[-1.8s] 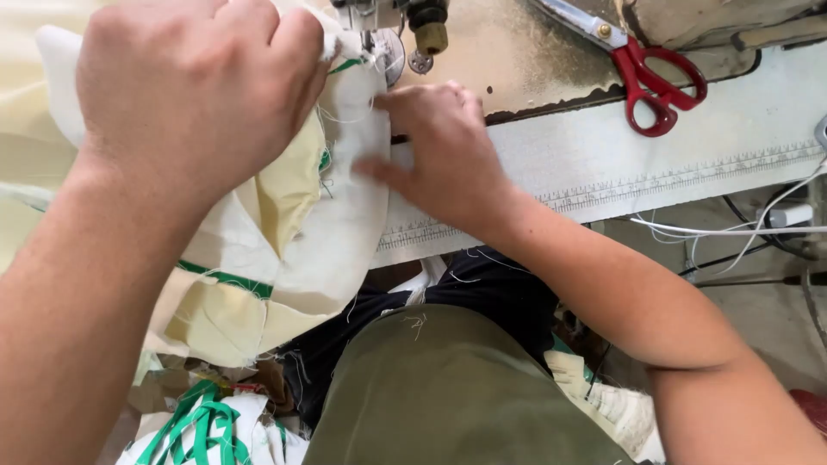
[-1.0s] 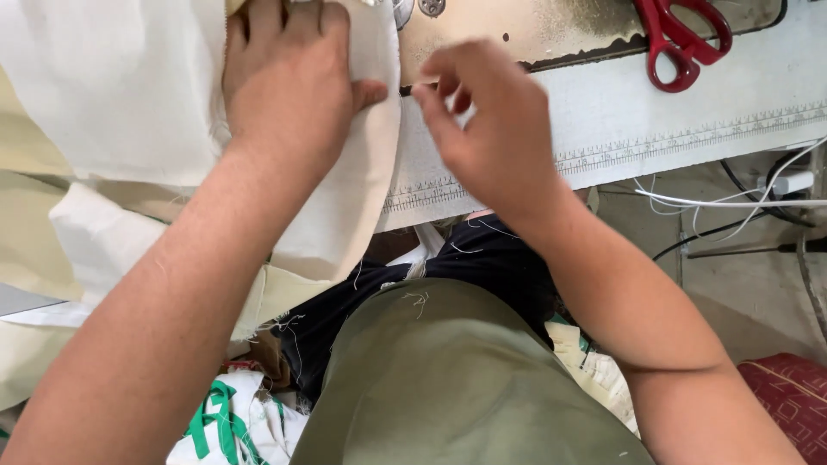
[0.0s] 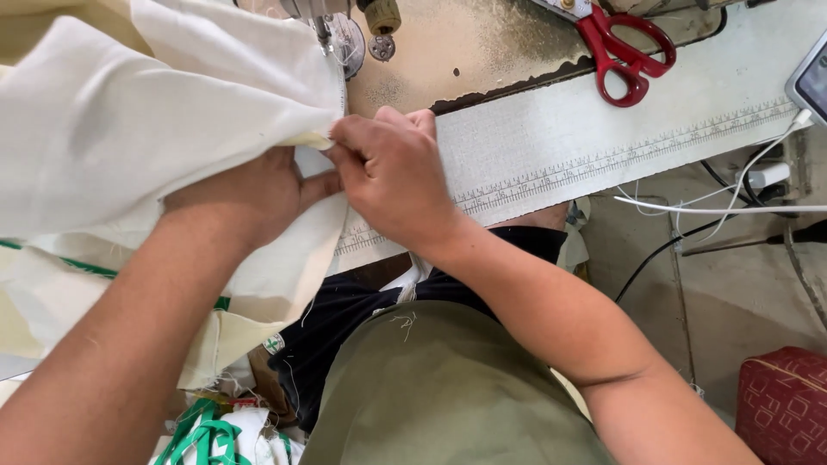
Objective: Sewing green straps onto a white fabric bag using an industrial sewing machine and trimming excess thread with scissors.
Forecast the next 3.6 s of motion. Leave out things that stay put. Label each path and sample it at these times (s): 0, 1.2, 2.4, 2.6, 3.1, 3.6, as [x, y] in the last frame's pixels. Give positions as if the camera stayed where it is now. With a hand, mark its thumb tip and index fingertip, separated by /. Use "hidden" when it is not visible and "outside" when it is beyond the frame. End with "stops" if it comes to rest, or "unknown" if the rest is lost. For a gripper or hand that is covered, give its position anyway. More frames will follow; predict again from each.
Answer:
white and cream fabric bag with green straps: [149, 161] [238, 240] [152, 213] [150, 211] [154, 196] [159, 190]
left hand: [346, 170]/[277, 140] [288, 100]/[275, 48] [300, 109]/[292, 138] [325, 163]/[337, 132] [338, 165]/[359, 107] [334, 150]/[354, 99]
right hand: [333, 151]/[334, 153] [331, 198]/[351, 126] [350, 216]/[349, 174] [353, 216]/[348, 170] [717, 5]/outside [671, 35]/outside

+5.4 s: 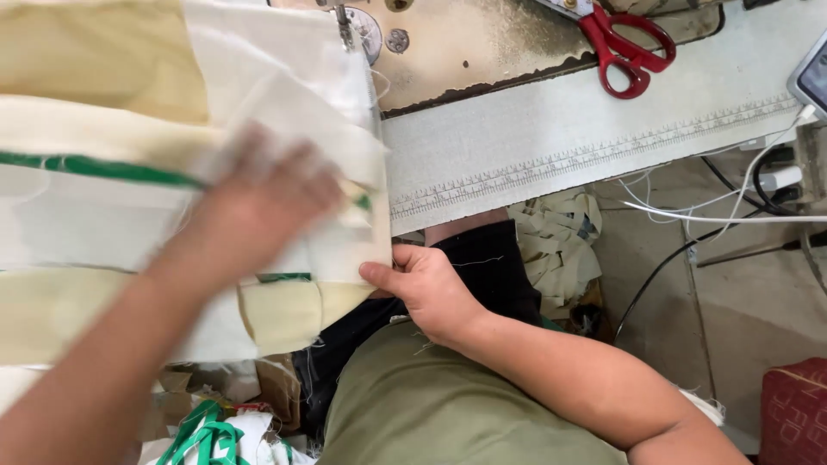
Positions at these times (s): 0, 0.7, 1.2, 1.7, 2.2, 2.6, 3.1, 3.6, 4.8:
white and cream fabric bag with green straps: [162, 194] [244, 221] [231, 207] [147, 187] [251, 200] [144, 195] [245, 192] [131, 175] [276, 222]
left hand: [267, 199]/[314, 187] [313, 106]/[294, 101] [267, 82]/[266, 77] [284, 76]/[279, 72] [269, 61]/[262, 68] [281, 103]/[316, 52] [248, 41]/[239, 21] [298, 170]/[293, 99] [266, 136]/[259, 115]
right hand: [365, 269]/[360, 271] [370, 264]/[364, 262] [365, 263]/[357, 262] [369, 264]/[363, 275] [387, 263]/[385, 267] [379, 263]/[382, 266] [375, 263]/[374, 264] [374, 265]/[366, 251] [413, 120]/[412, 90]

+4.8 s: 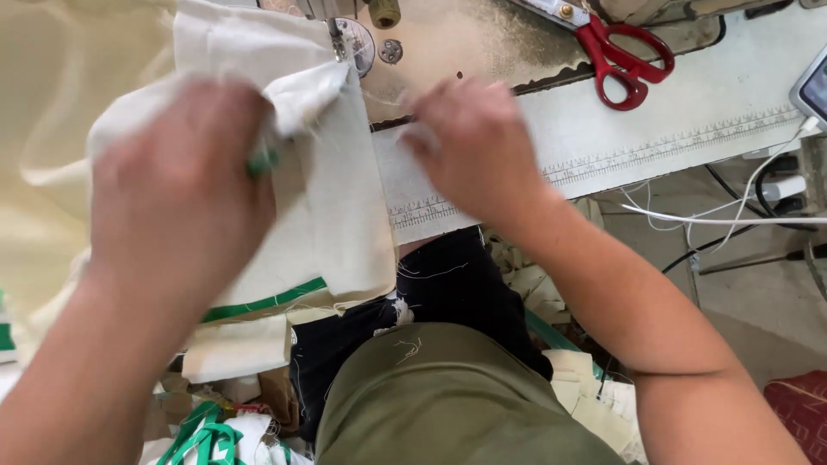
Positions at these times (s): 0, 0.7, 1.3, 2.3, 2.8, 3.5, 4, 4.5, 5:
white and cream fabric bag with green straps: [265, 239] [264, 234] [197, 182] [249, 190] [150, 196] [201, 166] [185, 149] [178, 143] [180, 157]
left hand: [255, 153]/[247, 132] [298, 109]/[306, 92] [337, 178]/[356, 144] [308, 98]/[273, 26] [322, 193]/[316, 137] [231, 278]/[302, 219] [232, 264]/[279, 210] [292, 219]/[288, 187] [337, 141]/[343, 96]
right hand: [406, 132]/[405, 101] [368, 227]/[371, 194] [368, 232]/[362, 185] [373, 141]/[368, 103] [374, 241]/[378, 256] [385, 259]/[383, 261] [363, 157]/[333, 154] [370, 175]/[344, 164] [365, 185]/[359, 182]

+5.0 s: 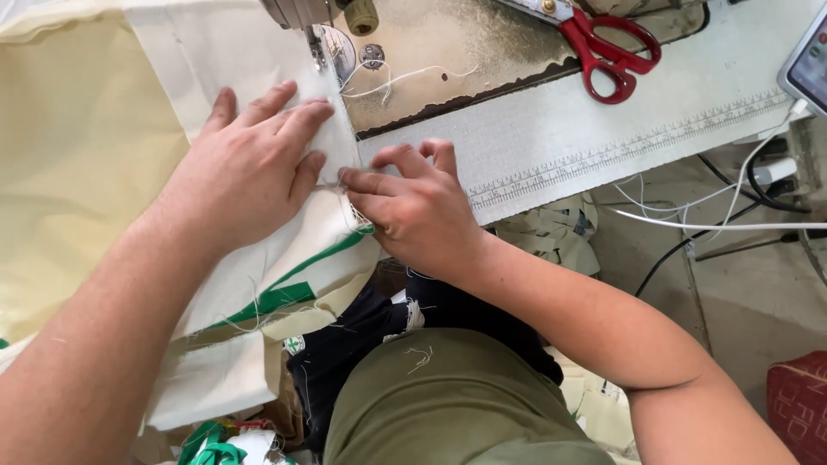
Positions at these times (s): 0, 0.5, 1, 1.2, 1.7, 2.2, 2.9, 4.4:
white and cream fabric bag with green straps: [155, 181] [155, 174] [157, 132] [117, 121] [101, 212] [272, 149] [220, 185] [206, 138]
left hand: [320, 153]/[324, 106] [329, 164]/[330, 118] [318, 126]/[319, 84] [315, 125]/[300, 59] [194, 324]/[183, 346] [190, 169]/[173, 170] unknown
right hand: [352, 197]/[346, 194] [354, 197]/[344, 191] [352, 160]/[338, 152] [350, 139]/[332, 129] [326, 259]/[282, 254] [293, 224]/[296, 209] [340, 282]/[339, 272] [305, 117]/[299, 96]

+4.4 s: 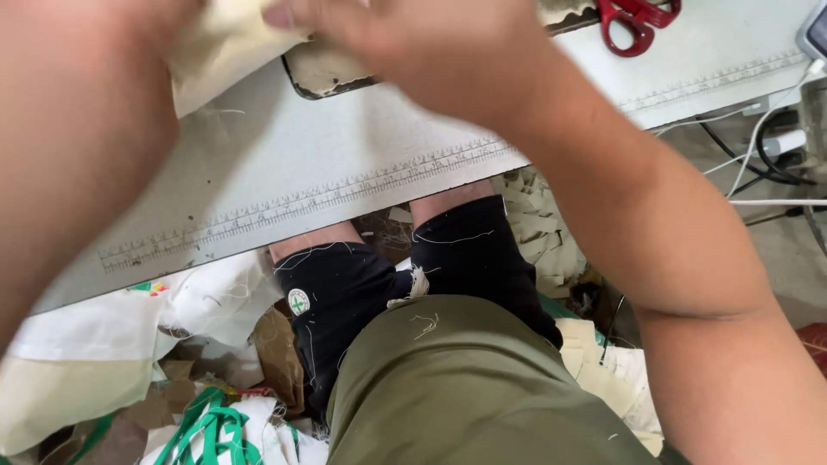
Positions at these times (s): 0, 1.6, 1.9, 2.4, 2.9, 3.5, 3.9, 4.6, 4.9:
white and cream fabric bag with green straps: [226, 45] [302, 30] [190, 77] [161, 83] [209, 107] [178, 97] [169, 78] [286, 81] [292, 112]
left hand: [155, 53]/[153, 37] [222, 18]/[235, 47] [297, 170]/[321, 136] [341, 123]/[309, 53] [278, 13]/[185, 56] [327, 120]/[350, 68] [324, 116]/[353, 59] [239, 36]/[267, 12] [303, 80]/[320, 48]
right hand: [328, 27]/[323, 4] [378, 32]/[382, 46] [357, 138]/[354, 141] [350, 132]/[350, 140] [363, 148]/[358, 149] [371, 144]/[364, 145] [370, 123]/[363, 128] [357, 96]/[346, 107] [359, 108]/[349, 119]

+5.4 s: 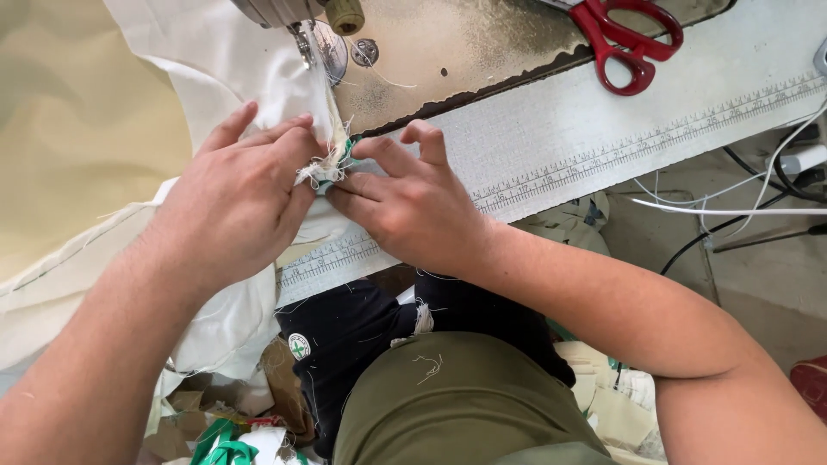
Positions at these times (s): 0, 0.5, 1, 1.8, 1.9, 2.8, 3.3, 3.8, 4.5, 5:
white and cream fabric bag with green straps: [155, 174] [153, 183] [155, 176] [206, 153] [60, 134] [107, 177] [114, 177] [126, 172] [127, 164] [93, 187]
left hand: [302, 178]/[311, 160] [314, 192]/[318, 197] [312, 196]/[321, 185] [154, 38]/[108, 12] [246, 201]/[185, 169] [264, 197]/[249, 165] [281, 229]/[279, 222] [321, 238]/[263, 224] [317, 200]/[294, 147] [345, 141]/[232, 80]
right hand: [346, 182]/[335, 193] [352, 144]/[317, 136] [357, 139]/[333, 135] [361, 151]/[346, 155] [321, 200]/[329, 188] [337, 215]/[341, 215] [343, 216]/[360, 217] [350, 214]/[357, 221] [360, 201]/[363, 223] [366, 218]/[370, 222]

